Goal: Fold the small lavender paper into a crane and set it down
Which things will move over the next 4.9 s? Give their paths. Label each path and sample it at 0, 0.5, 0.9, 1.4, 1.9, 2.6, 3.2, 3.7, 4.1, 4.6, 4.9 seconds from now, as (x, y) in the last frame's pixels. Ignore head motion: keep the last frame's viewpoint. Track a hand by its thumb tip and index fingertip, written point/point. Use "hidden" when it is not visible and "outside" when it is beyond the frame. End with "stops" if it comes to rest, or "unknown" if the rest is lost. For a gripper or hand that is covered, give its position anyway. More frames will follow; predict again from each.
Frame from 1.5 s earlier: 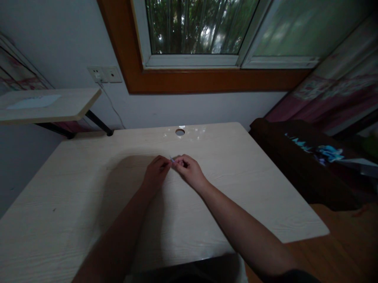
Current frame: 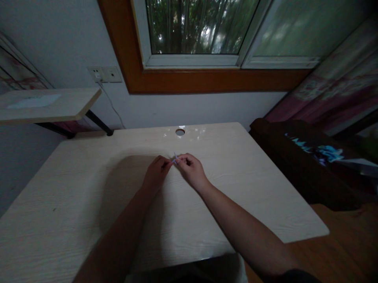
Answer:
left hand: (171, 164)/(170, 166) (166, 160)/(167, 157) (168, 162)/(167, 157) (172, 164)/(167, 156) (171, 163)/(170, 160) (171, 163)/(170, 162) (171, 162)/(169, 161) (172, 165)/(167, 157) stops

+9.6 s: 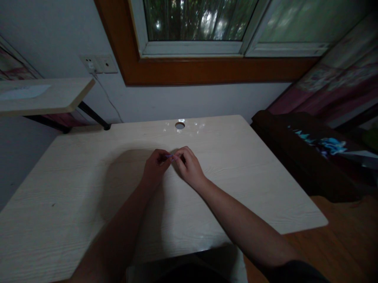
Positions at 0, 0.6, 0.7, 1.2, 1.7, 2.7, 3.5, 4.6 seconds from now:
left hand: (172, 159)/(168, 155) (171, 158)/(168, 155) (171, 158)/(168, 155) (171, 158)/(168, 154) (171, 158)/(168, 153) (169, 157)/(170, 158) (171, 159)/(171, 160) (171, 161)/(170, 164)

